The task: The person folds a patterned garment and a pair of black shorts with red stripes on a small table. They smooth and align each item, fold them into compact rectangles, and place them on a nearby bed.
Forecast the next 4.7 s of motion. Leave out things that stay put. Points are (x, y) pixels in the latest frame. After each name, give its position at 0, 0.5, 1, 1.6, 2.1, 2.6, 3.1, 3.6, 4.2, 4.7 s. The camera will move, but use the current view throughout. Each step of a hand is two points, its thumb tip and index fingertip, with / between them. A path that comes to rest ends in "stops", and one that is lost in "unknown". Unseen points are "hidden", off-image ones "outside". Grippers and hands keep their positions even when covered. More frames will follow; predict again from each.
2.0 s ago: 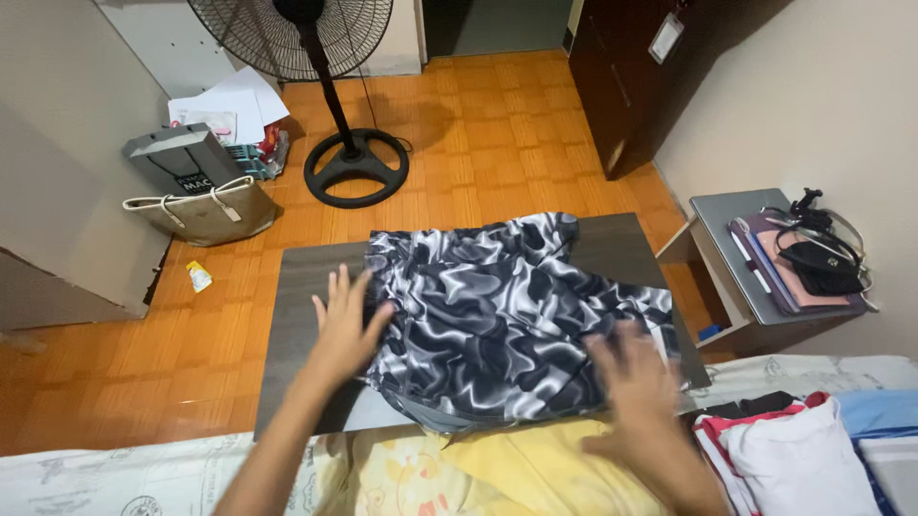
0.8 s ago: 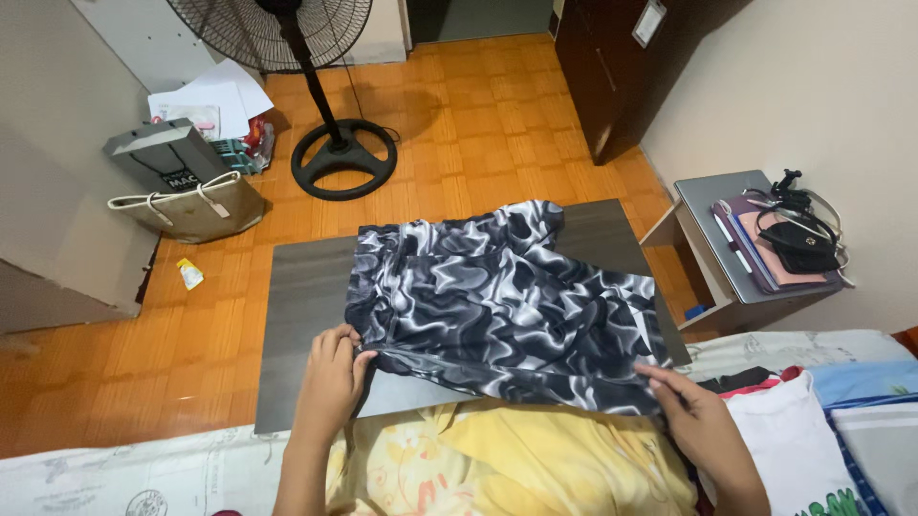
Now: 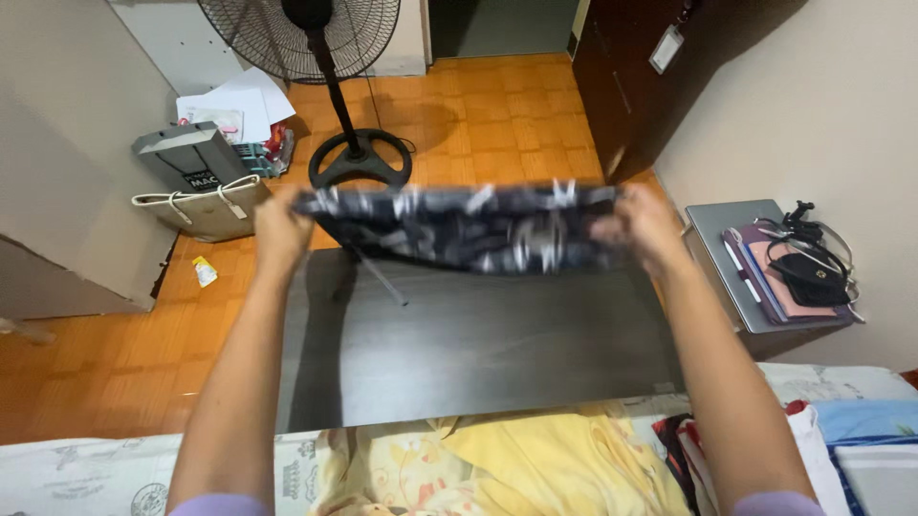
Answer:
black and grey swirl-patterned shorts: (462, 228) (388, 259) (418, 230) (508, 258) (499, 339) (493, 378) (491, 382) (471, 371) (473, 375) (463, 372)
left hand: (304, 212)/(312, 193) (309, 185)/(305, 160) (327, 173)/(324, 158) (341, 262)/(334, 242) (356, 402)/(361, 384) (356, 480)/(361, 445) (379, 482)/(377, 451) (358, 319)/(316, 301) (343, 309)/(325, 303) (339, 310)/(321, 294)
right hand: (622, 199)/(613, 196) (589, 199)/(580, 201) (551, 215)/(546, 198) (719, 266)/(730, 259) (683, 413)/(673, 387) (750, 487)/(711, 461) (724, 460)/(710, 440) (559, 228)/(568, 229) (597, 238)/(602, 244) (532, 226)/(535, 231)

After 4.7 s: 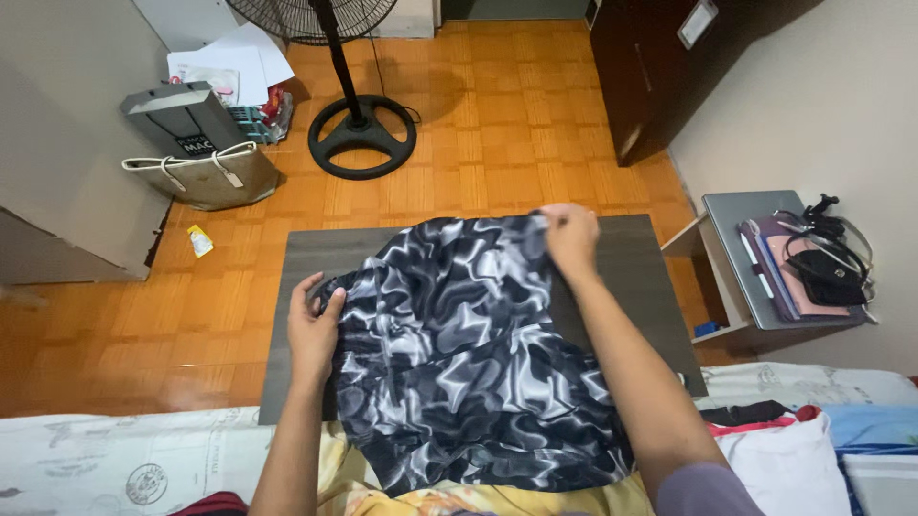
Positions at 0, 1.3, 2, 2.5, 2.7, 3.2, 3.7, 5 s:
black and grey swirl-patterned shorts: (470, 358) (493, 353) (495, 343) (517, 360) (509, 343) (490, 339) (501, 338) (497, 341)
left hand: (343, 291)/(324, 273) (366, 284)/(360, 281) (354, 272)/(353, 270) (318, 271)/(312, 258) (352, 246)/(350, 241) (359, 250)/(349, 246) (421, 263)/(418, 243) (433, 279)/(411, 245)
right hand: (550, 208)/(552, 214) (604, 222)/(624, 211) (644, 191)/(644, 195) (835, 248)/(846, 260) (706, 192)/(718, 198) (616, 193)/(632, 200) (434, 284)/(431, 265) (501, 318)/(509, 284)

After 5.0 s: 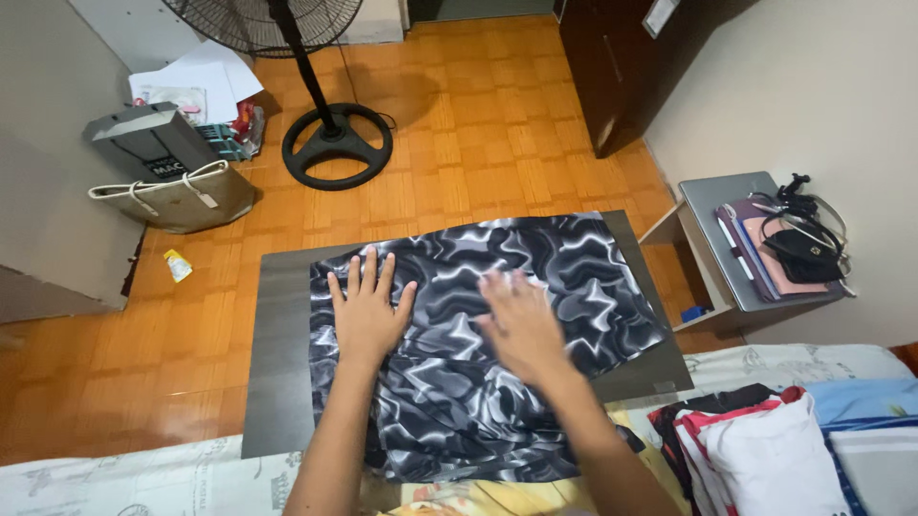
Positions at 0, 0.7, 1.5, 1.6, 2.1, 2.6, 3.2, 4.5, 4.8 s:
black and grey swirl-patterned shorts: (480, 344) (481, 346) (490, 366) (490, 366) (481, 355) stops
left hand: (412, 287)/(388, 254) (367, 341)/(321, 319) (325, 340)/(291, 326) (327, 304)/(305, 300) (344, 266)/(324, 262) (392, 263)/(387, 255) (432, 294)/(407, 263) (416, 276)/(406, 253) (407, 287)/(396, 254)
right hand: (483, 321)/(488, 286) (648, 324)/(676, 327) (685, 307)/(694, 309) (660, 265)/(670, 267) (612, 226)/(628, 228) (503, 231)/(512, 230) (481, 289)/(496, 245) (464, 258)/(459, 247) (459, 282)/(461, 249)

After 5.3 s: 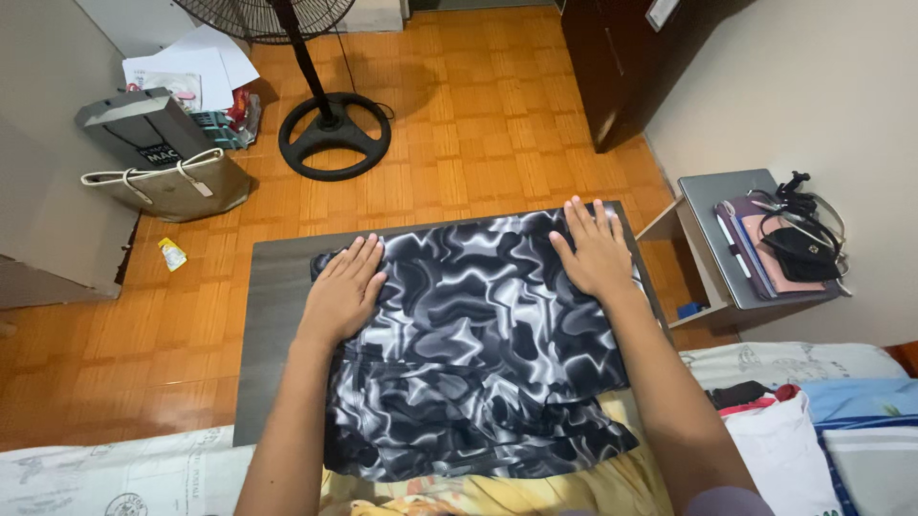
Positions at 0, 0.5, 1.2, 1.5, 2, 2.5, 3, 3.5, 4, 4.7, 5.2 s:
left hand: (382, 275)/(380, 244) (388, 275)/(384, 243) (387, 263)/(383, 232) (391, 269)/(384, 235) (430, 284)/(419, 247) (395, 278)/(379, 243) (448, 302)/(446, 272) (373, 306)/(348, 271) (323, 411)/(313, 409) (378, 458)/(374, 451) (309, 431)/(283, 394)
right hand: (553, 238)/(571, 203) (555, 237)/(573, 202) (551, 228)/(571, 196) (553, 225)/(580, 194) (452, 279)/(470, 236) (589, 264)/(619, 233) (461, 295)/(460, 261) (562, 295)/(587, 255) (706, 381)/(712, 382) (622, 444)/(623, 430) (729, 396)/(725, 384)

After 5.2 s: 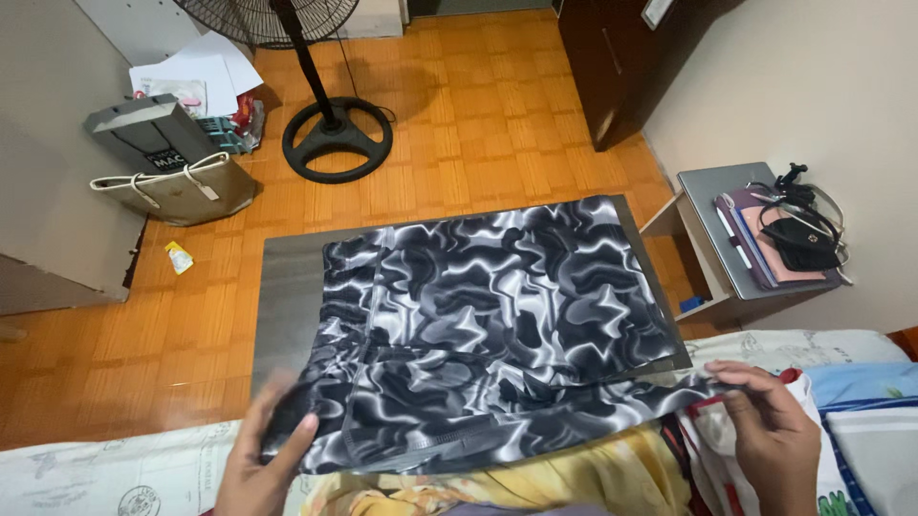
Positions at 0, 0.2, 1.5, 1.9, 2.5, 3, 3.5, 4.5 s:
black and grey swirl-patterned shorts: (495, 341) (495, 338) (488, 303) (498, 297) (491, 296) (500, 302) (505, 303) (494, 307)
left hand: (312, 424)/(287, 389) (327, 475)/(310, 405) (347, 271)/(350, 284) (341, 268)/(345, 282) (340, 266)/(343, 281) (347, 272)/(339, 283) (400, 294)/(383, 265) (410, 298)/(387, 259)
right hand: (729, 389)/(724, 377) (773, 370)/(784, 368) (606, 191)/(627, 185) (616, 304)/(621, 285) (647, 314)/(665, 294) (695, 333)/(687, 322) (582, 392)/(577, 363) (610, 203)/(623, 203)

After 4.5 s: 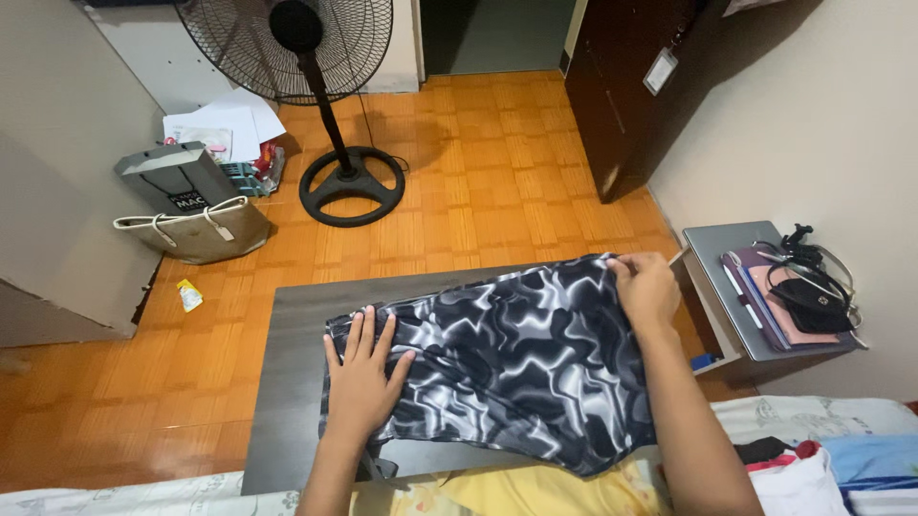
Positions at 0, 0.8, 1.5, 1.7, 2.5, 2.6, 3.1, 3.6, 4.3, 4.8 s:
left hand: (411, 356)/(389, 316) (424, 344)/(426, 320) (436, 352)/(413, 311) (435, 351)/(413, 310) (435, 352)/(414, 313) (435, 351)/(413, 312) (436, 351)/(414, 312) (433, 349)/(412, 312) (421, 372)/(408, 323) (425, 398)/(405, 351)
right hand: (609, 263)/(622, 263) (444, 323)/(443, 316) (566, 315)/(596, 283) (551, 316)/(590, 284) (514, 365)/(541, 324) (539, 363)/(569, 325) (634, 364)/(660, 342) (671, 391)/(687, 388) (686, 415)/(702, 412) (617, 300)/(639, 290)

